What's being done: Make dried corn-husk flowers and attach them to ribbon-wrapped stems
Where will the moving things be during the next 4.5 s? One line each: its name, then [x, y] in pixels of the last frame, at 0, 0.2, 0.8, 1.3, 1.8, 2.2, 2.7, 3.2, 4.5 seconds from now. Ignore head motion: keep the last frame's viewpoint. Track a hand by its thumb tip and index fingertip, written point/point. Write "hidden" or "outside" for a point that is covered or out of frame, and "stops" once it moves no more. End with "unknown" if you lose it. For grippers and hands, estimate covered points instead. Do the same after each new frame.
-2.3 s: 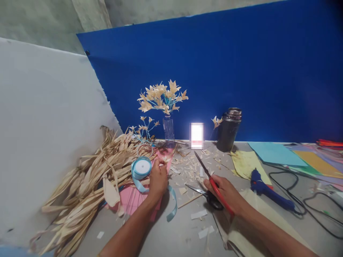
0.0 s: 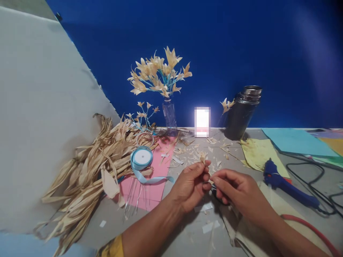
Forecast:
right hand: [211, 176]/[211, 186] [210, 178]/[208, 184] [211, 181]/[209, 188] [210, 181]/[208, 187] [211, 183]/[209, 190] [210, 181]/[208, 191] [211, 179]/[212, 191] [211, 182]/[209, 191] [210, 179]/[210, 189]

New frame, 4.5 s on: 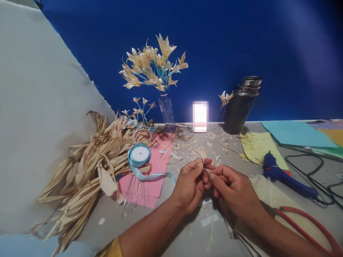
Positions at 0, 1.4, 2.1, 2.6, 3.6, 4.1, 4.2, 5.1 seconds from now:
corn-husk flower on a thin stem: [202, 155] [198, 156] [199, 156] [201, 157] [201, 159] [202, 159] [203, 160] [208, 170]
left hand: [206, 161]/[210, 162] [201, 158]/[208, 162] [205, 161]/[209, 162] [206, 162]/[210, 165] [209, 164]/[215, 166] [208, 163]/[213, 172] [209, 164]/[213, 174] [215, 175]/[222, 184]
right hand: [208, 174]/[208, 184] [210, 177]/[208, 187] [209, 176]/[208, 187] [209, 176]/[208, 187] [210, 176]/[212, 187] [211, 176]/[211, 187] [211, 177]/[211, 187] [218, 176]/[214, 182]

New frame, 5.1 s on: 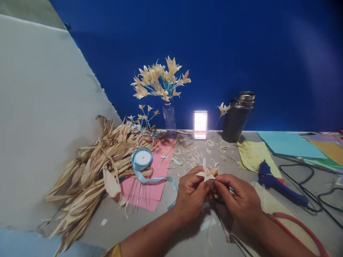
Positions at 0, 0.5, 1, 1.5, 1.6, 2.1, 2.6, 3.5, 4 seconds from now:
corn-husk flower on a thin stem: [207, 174] [212, 179] [204, 171] [209, 179] [209, 178] [205, 170] [208, 183] [214, 179] [207, 178]
left hand: [213, 178]/[219, 187] [214, 184]/[220, 193] [209, 175]/[213, 186] [210, 181]/[212, 194] [209, 182]/[213, 199] [210, 176]/[216, 188] [214, 183]/[216, 188] [208, 182]/[217, 183] [204, 180]/[206, 190]
right hand: [216, 180]/[212, 185] [218, 183]/[212, 187] [211, 184]/[211, 191] [215, 184]/[214, 190] [215, 185]/[213, 192] [216, 185]/[212, 194] [214, 181]/[208, 186] [216, 181]/[211, 187] [213, 176]/[207, 180]

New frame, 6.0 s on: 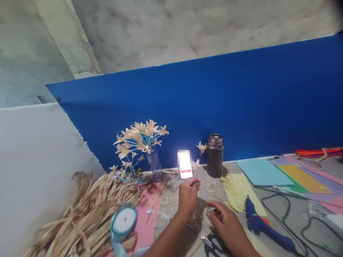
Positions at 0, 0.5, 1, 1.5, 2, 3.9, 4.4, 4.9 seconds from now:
corn-husk flower on a thin stem: [195, 165] [193, 152] [193, 151] hidden hidden [198, 155] [189, 164] [187, 169]
left hand: [198, 184]/[202, 185] [197, 168]/[201, 169] [197, 167]/[201, 168] [197, 208]/[199, 211] [198, 222]/[202, 228] [205, 173]/[208, 176] [204, 169]/[204, 170] [201, 171]/[198, 171]
right hand: [209, 212]/[205, 206] [207, 219]/[204, 221] [207, 222]/[204, 225] [220, 207]/[221, 219] outside unknown

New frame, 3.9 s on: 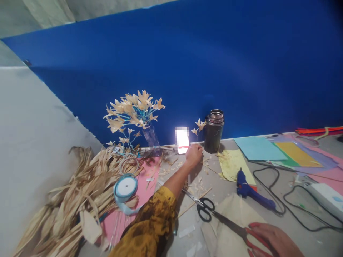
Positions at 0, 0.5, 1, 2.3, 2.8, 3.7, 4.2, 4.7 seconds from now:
corn-husk flower on a thin stem: [195, 132] [186, 141] [184, 146] [176, 141] [163, 164] [187, 198] [181, 201] [185, 197]
left hand: [202, 149]/[204, 151] [200, 145]/[200, 146] [197, 147]/[195, 147] [184, 158]/[187, 158] [176, 179]/[173, 178] [182, 202]/[188, 208] [185, 200]/[188, 201] [188, 201]/[187, 205]

